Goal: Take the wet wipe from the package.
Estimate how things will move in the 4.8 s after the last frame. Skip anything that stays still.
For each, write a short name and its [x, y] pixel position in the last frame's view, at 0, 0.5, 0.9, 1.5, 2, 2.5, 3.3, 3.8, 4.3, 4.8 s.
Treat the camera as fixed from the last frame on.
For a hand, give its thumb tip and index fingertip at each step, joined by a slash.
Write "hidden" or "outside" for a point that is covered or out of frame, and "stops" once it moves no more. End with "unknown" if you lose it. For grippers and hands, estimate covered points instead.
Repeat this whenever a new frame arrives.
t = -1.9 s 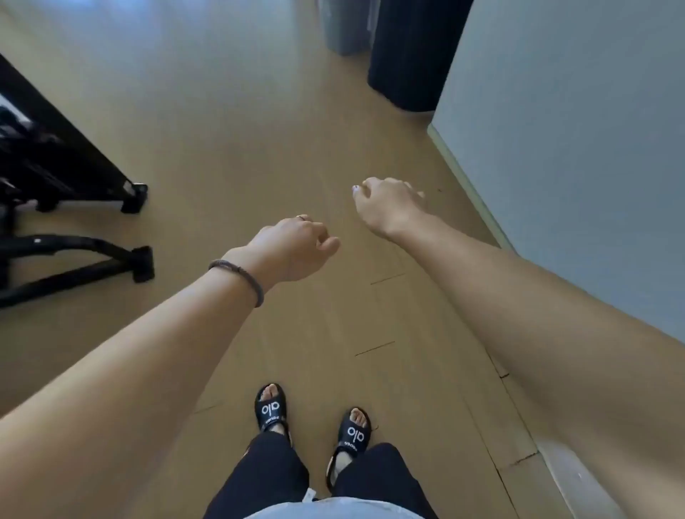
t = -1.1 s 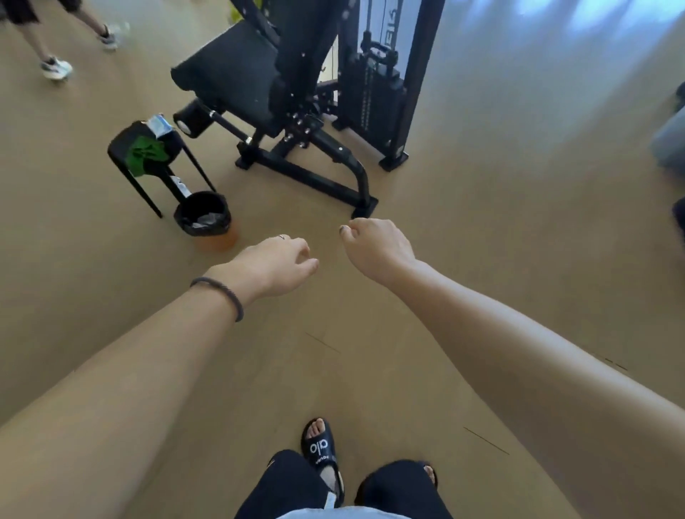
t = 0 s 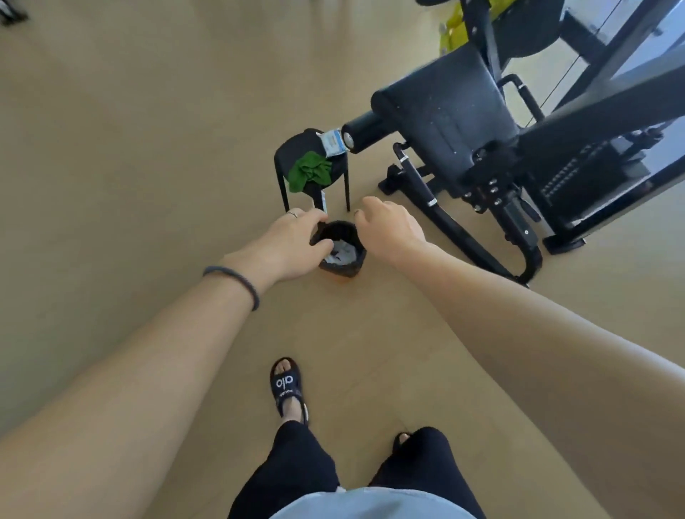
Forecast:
left hand: [330, 237]/[327, 213] [257, 135]/[262, 122] [277, 103]/[284, 95] [297, 128]/[305, 120] [310, 161]/[313, 156] [327, 131]/[324, 130] [329, 136]/[330, 131] [315, 146]/[329, 141] [331, 142]/[322, 140] [323, 133]/[317, 132]
right hand: [362, 208]/[361, 212] [297, 132]/[300, 144] [313, 103]/[314, 112] [325, 120]/[334, 122] [335, 136]/[338, 137] [335, 131]/[331, 141] [340, 133]/[336, 143] [341, 143]/[336, 148] [330, 150]/[330, 147] [324, 147]/[325, 153]

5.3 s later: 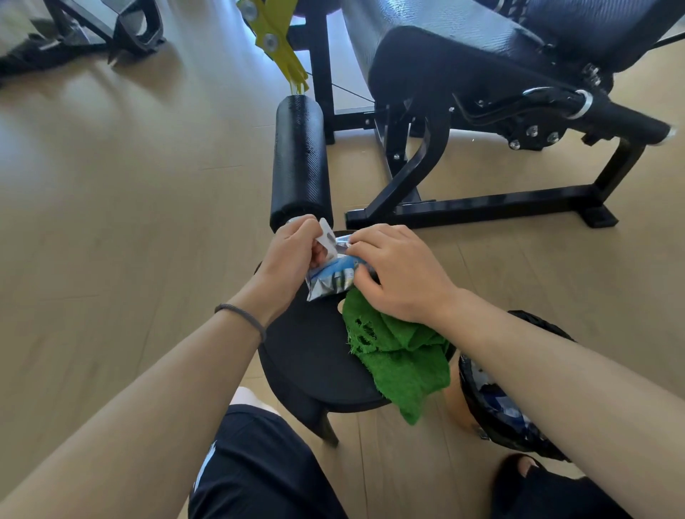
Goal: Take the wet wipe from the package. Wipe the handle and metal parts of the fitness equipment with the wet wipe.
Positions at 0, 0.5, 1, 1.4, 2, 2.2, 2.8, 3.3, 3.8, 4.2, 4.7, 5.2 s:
white and blue wet wipe package: [340, 265] [340, 266] [341, 265] [353, 265] [355, 260] [356, 260] [354, 259] [347, 260] [351, 260] stops
white wet wipe: hidden hidden hidden hidden hidden hidden hidden [311, 205] [264, 295] [286, 296] [312, 225] hidden
left hand: [314, 234]/[310, 240] [318, 232]/[324, 236] [311, 243]/[327, 224] [341, 240]/[348, 256] [351, 242]/[349, 241] [349, 246]/[346, 249] [345, 233]/[345, 240] [277, 160]/[281, 169] [341, 237]/[361, 237] [359, 242]/[376, 250] [414, 117]/[378, 142] unknown
right hand: [360, 265]/[352, 260] [348, 255]/[355, 267] [352, 253]/[343, 257] [379, 252]/[364, 241] [380, 249]/[371, 257] [381, 250]/[374, 257] [380, 251]/[369, 247] [379, 252]/[368, 243] [392, 251]/[378, 238] [387, 255]/[378, 256] [415, 129]/[396, 129] unknown

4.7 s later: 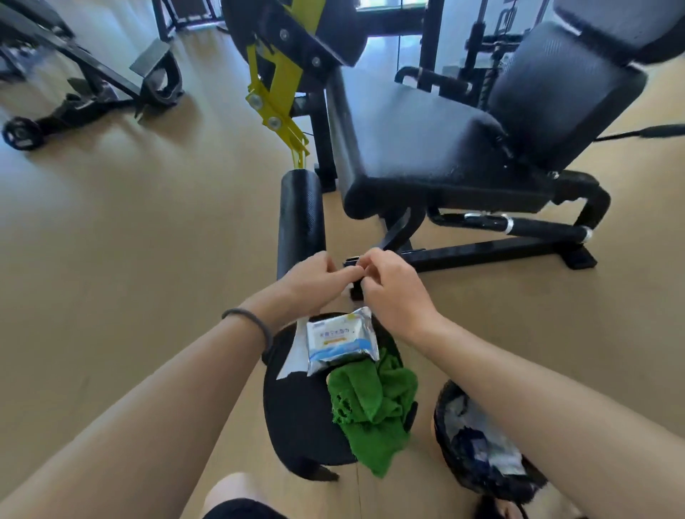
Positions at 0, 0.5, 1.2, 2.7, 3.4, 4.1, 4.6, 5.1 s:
white wet wipe: [296, 348] outside hidden outside outside outside outside outside
left hand: [366, 268]/[344, 279] outside unknown
right hand: [368, 273]/[356, 271] outside unknown

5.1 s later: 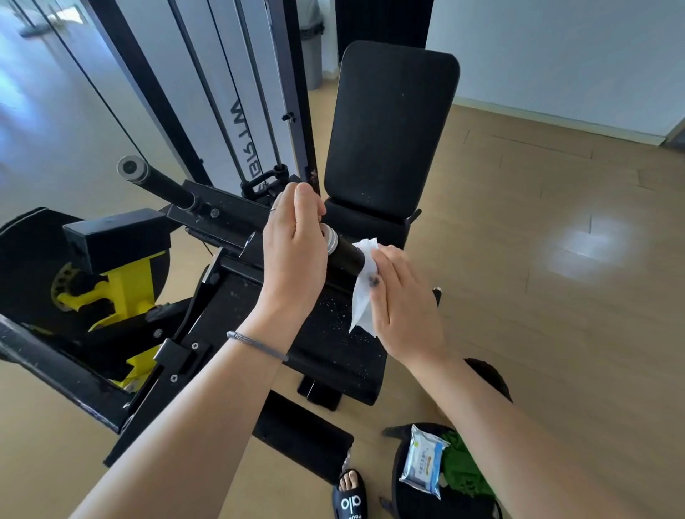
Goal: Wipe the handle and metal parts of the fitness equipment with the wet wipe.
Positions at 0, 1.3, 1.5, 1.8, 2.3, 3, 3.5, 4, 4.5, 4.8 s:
white wet wipe: [365, 287] [387, 293] [392, 295] [395, 285] [389, 292] [389, 294] [397, 301] [407, 280] [392, 286] [385, 283]
left hand: [300, 191]/[317, 219] [381, 288]/[373, 273] [391, 272]/[373, 273] [386, 273]/[372, 275] [361, 243]/[357, 250] [359, 244]/[361, 248] [359, 243]/[361, 247] [358, 246]/[361, 250] [363, 242]/[356, 253] [361, 252]/[342, 256]
right hand: [379, 272]/[375, 255] [379, 314]/[388, 266] [377, 321]/[394, 264] [374, 352]/[388, 288] [373, 356]/[387, 294] [374, 310]/[405, 279] [413, 275]/[411, 275] [429, 253]/[420, 252] [409, 273]/[405, 250] [391, 276]/[382, 250]

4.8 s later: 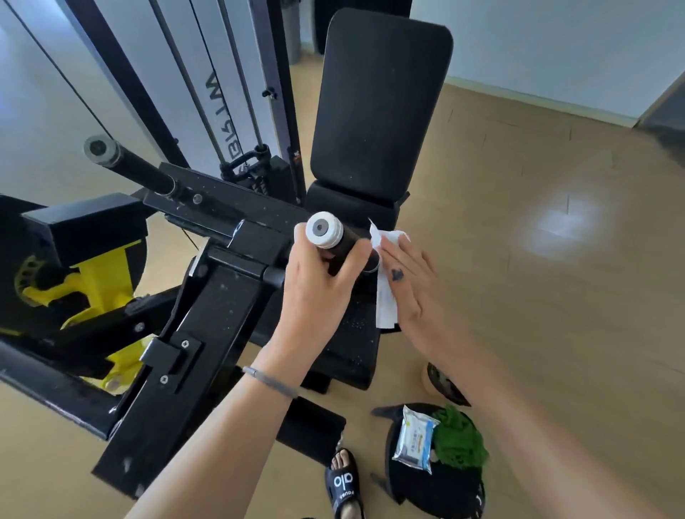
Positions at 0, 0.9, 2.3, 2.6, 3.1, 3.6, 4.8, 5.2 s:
white wet wipe: [386, 273] [374, 280] [309, 247] [300, 248] [306, 252] [279, 236] [261, 256] [237, 287]
left hand: [364, 241]/[342, 245] [338, 285]/[339, 282] [330, 287]/[319, 257] [319, 276]/[317, 241] [316, 274]/[318, 238] [286, 244]/[288, 219] [255, 267]/[253, 269] [233, 311]/[241, 301]
right hand: [396, 266]/[381, 238] [407, 264]/[372, 266] [399, 231]/[378, 217] [400, 226]/[379, 214] [354, 185]/[330, 243] [362, 196]/[331, 243] [363, 198]/[331, 240] [232, 226]/[238, 217]

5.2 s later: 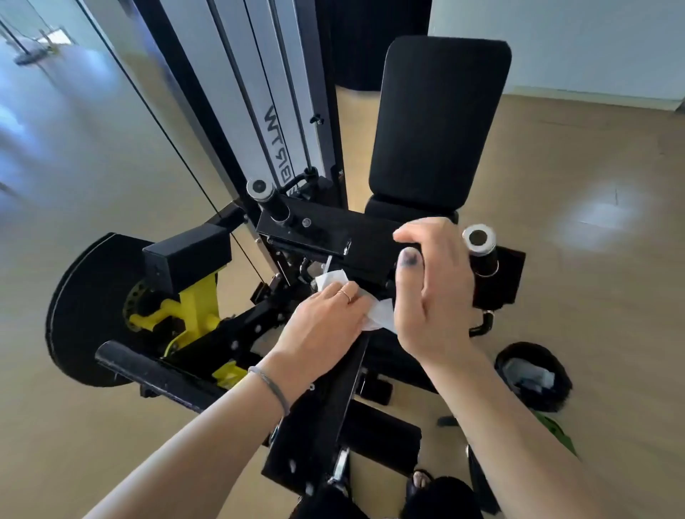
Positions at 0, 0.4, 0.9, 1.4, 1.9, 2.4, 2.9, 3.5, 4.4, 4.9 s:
white wet wipe: [358, 300] [362, 315] [366, 315] [358, 313] [370, 275] [359, 249] [348, 228] [318, 227] [278, 233] [268, 217]
left hand: [357, 322]/[363, 312] [331, 328]/[338, 326] [357, 324]/[372, 320] [338, 315]/[351, 308] [344, 277]/[358, 271] [330, 245]/[345, 251] [307, 251]/[351, 230] [308, 258]/[317, 223] [275, 243]/[273, 221] [270, 242]/[275, 229]
right hand: [414, 243]/[398, 235] [389, 251]/[390, 278] [390, 250]/[392, 280] [393, 251]/[394, 282] [399, 251]/[396, 275] [402, 220]/[400, 231] [373, 220]/[387, 211] [365, 225]/[379, 214] stops

